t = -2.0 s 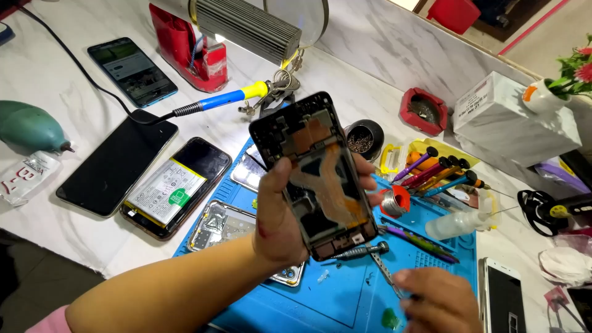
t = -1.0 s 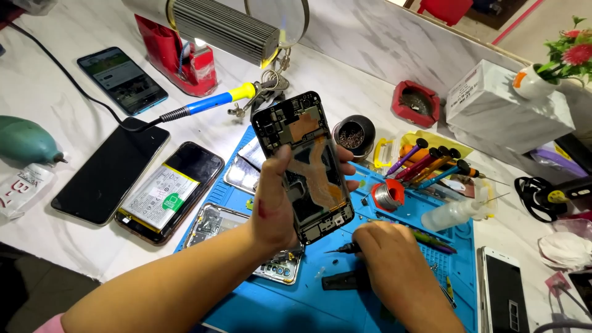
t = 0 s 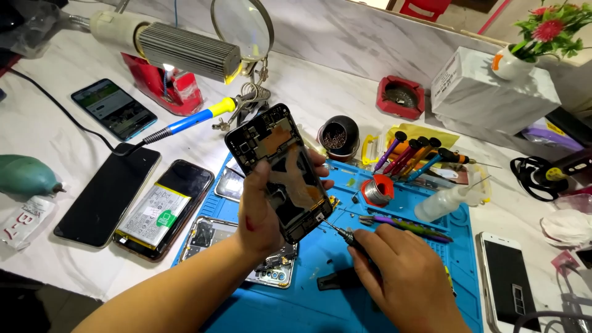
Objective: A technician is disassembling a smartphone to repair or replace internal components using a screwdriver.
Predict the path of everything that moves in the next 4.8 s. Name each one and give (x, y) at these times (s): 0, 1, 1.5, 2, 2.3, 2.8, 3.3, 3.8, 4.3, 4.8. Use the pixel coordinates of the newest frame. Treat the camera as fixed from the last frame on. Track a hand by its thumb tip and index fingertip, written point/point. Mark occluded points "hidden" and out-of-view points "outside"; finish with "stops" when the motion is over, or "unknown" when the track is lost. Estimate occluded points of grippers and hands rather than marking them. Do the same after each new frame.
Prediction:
opened smartphone with orange flex cable: (280, 173) (327, 216) (305, 190) (302, 192) (309, 198) (316, 200) (303, 191) (300, 188) (296, 183) (293, 183)
silver precision screwdriver: (350, 238) (356, 244) (351, 241) (350, 241) (359, 243) (356, 240) (360, 245) stops
small phone speaker module: (309, 222) hidden hidden hidden hidden hidden hidden hidden (323, 231) (323, 230)
left hand: (261, 162)/(314, 158) (315, 246)/(340, 190) (279, 200)/(330, 170) (275, 212)/(324, 165) (289, 224)/(331, 170) (295, 229)/(327, 174) (285, 215)/(329, 164) (282, 209)/(328, 163) (268, 191)/(324, 162) (264, 185)/(323, 161)
right hand: (351, 254)/(354, 234) (359, 232)/(353, 257) (335, 250)/(346, 235) (328, 251)/(344, 218) (334, 250)/(360, 206) (361, 228)/(347, 210) (345, 238)/(352, 199) (347, 241)/(340, 228) stops

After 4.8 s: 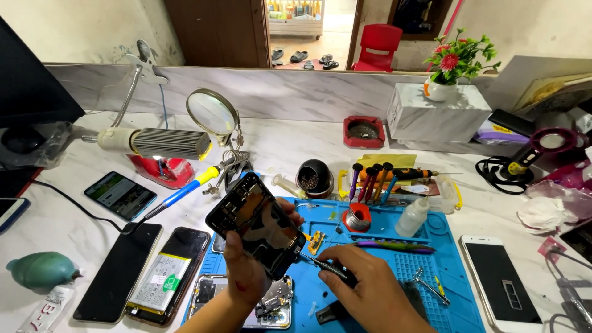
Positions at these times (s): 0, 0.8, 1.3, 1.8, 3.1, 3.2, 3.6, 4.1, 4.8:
opened smartphone with orange flex cable: (256, 225) (266, 227) (271, 238) (228, 215) (258, 228) (261, 230) (288, 279) (279, 238) (255, 227)
silver precision screwdriver: (331, 269) (320, 270) (318, 267) (325, 269) (318, 271) (316, 269) (328, 277) (318, 272) (333, 275)
left hand: (230, 231)/(281, 203) (248, 240)/(279, 202) (260, 257)/(286, 213) (252, 198)/(256, 203) (232, 229)/(282, 205) (241, 238)/(287, 208) (280, 315)/(306, 237) (268, 256)/(292, 213) (242, 243)/(280, 212)
right hand: (322, 271)/(319, 258) (313, 284)/(313, 261) (319, 278)/(315, 264) (326, 281)/(317, 255) (321, 281)/(312, 265) (320, 282)/(313, 266) (327, 256)/(316, 282) (308, 282)/(314, 254) (329, 278)/(332, 250)

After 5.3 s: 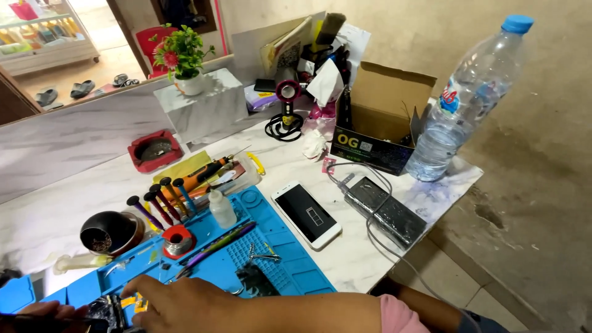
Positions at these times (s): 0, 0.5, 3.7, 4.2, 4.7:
right hand: (138, 325)/(125, 293) outside outside (207, 298)/(146, 306) (187, 316)/(152, 313)

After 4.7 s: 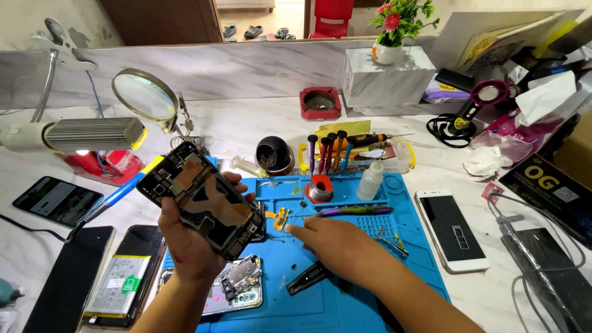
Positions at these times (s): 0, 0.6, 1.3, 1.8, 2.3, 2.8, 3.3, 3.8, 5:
opened smartphone with orange flex cable: (201, 201) (207, 203) (215, 207) (221, 211) (225, 214) (238, 218) (216, 205) stops
black-handled pry blade: (309, 277) (305, 280) (327, 226) (320, 218) (316, 223) (310, 232) (315, 243) hidden (266, 318)
small phone speaker module: (244, 238) (246, 240) (250, 244) (252, 252) (248, 261) (258, 279) (214, 326) outside (230, 293)
left hand: (166, 200)/(220, 172) (168, 192)/(223, 174) (170, 191)/(224, 174) (178, 192)/(242, 182) (182, 189)/(241, 183) (200, 188)/(267, 195) (175, 188)/(230, 169) stops
right hand: (313, 246)/(289, 228) (320, 297)/(305, 270) (315, 221)/(322, 218) (312, 211)/(313, 211) (311, 216)/(312, 214) (301, 226)/(301, 223) (297, 237)/(293, 251) outside (259, 329)/(256, 320)

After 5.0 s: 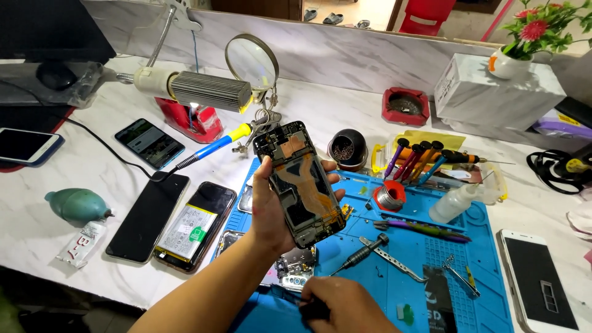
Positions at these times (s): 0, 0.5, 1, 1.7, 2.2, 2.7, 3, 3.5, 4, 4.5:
opened smartphone with orange flex cable: (300, 185) (300, 185) (307, 198) (305, 197) (308, 199) (309, 202) stops
black-handled pry blade: (313, 308) (347, 280) (380, 248) (386, 248) (390, 240) (382, 245) (372, 253) (384, 249) (380, 251) (384, 248)
left hand: (266, 159)/(323, 157) (269, 159)/(321, 158) (278, 185)/(341, 181) (273, 176)/(339, 179) (276, 181)/(345, 184) (280, 185)/(352, 190) (281, 188)/(351, 193) (279, 183)/(353, 192) (283, 189)/(355, 198) (281, 186)/(353, 193)
right hand: (305, 316)/(303, 306) (333, 269)/(323, 268) (350, 244)/(356, 236) (358, 239)/(355, 238) (357, 243)/(356, 234) (352, 243)/(354, 244) (353, 246)/(346, 241) (358, 247)/(355, 246) (352, 248)/(361, 253) (361, 242)/(359, 248)

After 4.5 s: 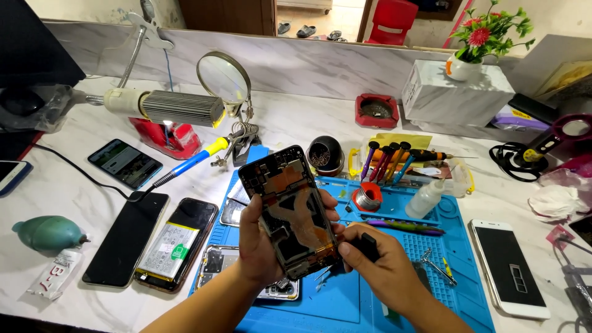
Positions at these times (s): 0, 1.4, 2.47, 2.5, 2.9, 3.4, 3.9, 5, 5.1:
opened smartphone with orange flex cable: (289, 212) (290, 212) (289, 210) (289, 210) (284, 205) (287, 207) (288, 208) (278, 204) (278, 204)
black-handled pry blade: (364, 248) (362, 250) (371, 250) (378, 248) (401, 244) (391, 234) (390, 234) (364, 281) (363, 280)
left hand: (257, 196)/(327, 198) (257, 194)/(329, 198) (258, 193)/(323, 192) (258, 193)/(322, 191) (248, 185)/(308, 179) (254, 190)/(316, 186) (255, 188)/(319, 187) (243, 181)/(304, 182) (242, 181)/(303, 182)
right hand: (341, 244)/(340, 250) (339, 245)/(338, 248) (358, 232)/(345, 232) (368, 230)/(350, 231) (432, 224)/(391, 226) (420, 223)/(385, 221) (421, 222)/(382, 222) (338, 268)/(349, 262) (337, 269)/(348, 262)

